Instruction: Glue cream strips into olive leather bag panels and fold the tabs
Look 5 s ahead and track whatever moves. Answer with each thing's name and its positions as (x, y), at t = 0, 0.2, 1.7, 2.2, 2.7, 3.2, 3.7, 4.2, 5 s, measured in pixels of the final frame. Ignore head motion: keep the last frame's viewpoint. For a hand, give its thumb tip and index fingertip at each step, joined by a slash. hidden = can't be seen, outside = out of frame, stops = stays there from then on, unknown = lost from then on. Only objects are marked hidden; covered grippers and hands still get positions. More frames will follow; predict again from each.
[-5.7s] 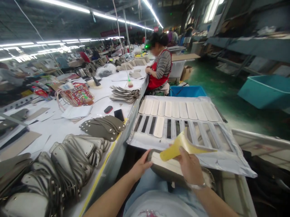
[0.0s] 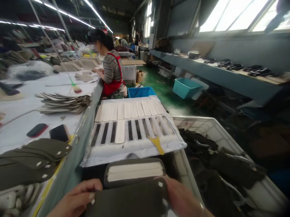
olive leather bag body: (135, 171) (135, 171) (128, 157) (131, 156) (143, 157) (142, 154) (141, 154) (142, 156) hidden
olive oval panel with white tabs: (128, 200) (136, 189) (135, 168) (133, 168) (135, 171) (137, 167) (136, 167) (135, 170) (135, 169)
left hand: (102, 190)/(103, 195) (110, 175)/(111, 178) (106, 169)/(104, 175) (109, 170)/(106, 169) (162, 182)/(161, 158) (160, 178)/(162, 158) (159, 178)/(160, 157) (160, 180)/(163, 164) (108, 172)/(107, 171)
right hand: (166, 175)/(155, 179) (166, 176)/(163, 180) unknown

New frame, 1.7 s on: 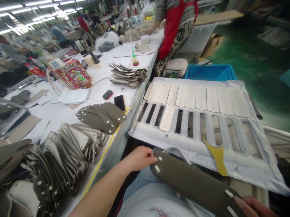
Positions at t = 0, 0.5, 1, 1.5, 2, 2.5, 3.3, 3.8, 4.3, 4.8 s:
olive leather bag body: (181, 160) (185, 160) (202, 171) (202, 166) (199, 165) (202, 170) hidden hidden hidden hidden
olive oval panel with white tabs: (195, 184) (188, 179) (191, 185) (196, 182) (192, 180) (192, 184) (195, 186) (189, 183) (188, 179) (187, 180)
left hand: (156, 159)/(151, 163) (158, 162)/(155, 158) outside/(241, 196) outside/(244, 197) outside/(241, 194) outside/(248, 210) (161, 168)/(158, 164) (154, 163)/(148, 165) (156, 160)/(150, 164) (155, 161)/(148, 163)

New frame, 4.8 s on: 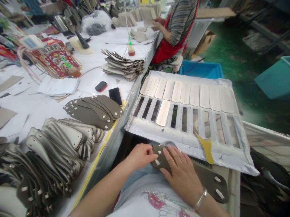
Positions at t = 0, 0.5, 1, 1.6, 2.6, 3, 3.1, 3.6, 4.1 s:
olive oval panel with white tabs: (188, 173) (190, 171) (188, 173) (190, 172) (186, 173) (195, 178) (194, 180) (195, 177) (184, 170)
left hand: (157, 156)/(150, 158) (156, 159)/(149, 158) (156, 158)/(147, 156) (158, 155)/(156, 146) (224, 213)/(226, 181) (198, 194)/(207, 173) (194, 194)/(201, 171) (196, 196)/(202, 168) (178, 174)/(182, 152)
right hand: (164, 167)/(163, 150) (159, 171)/(161, 148) (156, 165)/(160, 148) (160, 169)/(160, 153) (233, 197)/(217, 176) (223, 195)/(214, 178) (218, 195)/(210, 176) (208, 198)/(210, 169) (175, 182)/(182, 154)

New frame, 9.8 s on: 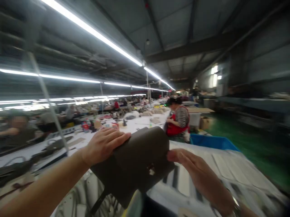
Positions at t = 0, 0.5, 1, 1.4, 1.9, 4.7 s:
olive leather bag body with clasp: (136, 163) (203, 208) (221, 202) (222, 214) (215, 189) outside
left hand: (122, 143)/(133, 134) (196, 183)/(208, 182) (200, 168)/(207, 160) (193, 169)/(203, 164) (172, 160)/(177, 166) (183, 211)/(181, 216)
right hand: (180, 155)/(171, 158) (260, 196)/(245, 207) outside outside outside/(268, 199) outside

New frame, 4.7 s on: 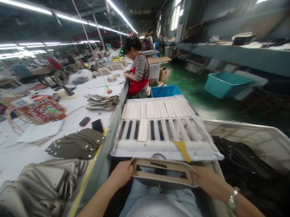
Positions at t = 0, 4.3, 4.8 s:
olive leather bag body with clasp: (162, 180) (163, 188) (163, 188)
cream strip: (143, 130) (140, 129) (162, 140)
left hand: (134, 167)/(133, 172) (144, 121)/(147, 120) (129, 167)/(142, 147)
right hand: (192, 173)/(190, 177) (159, 122)/(148, 108) (180, 158)/(174, 135)

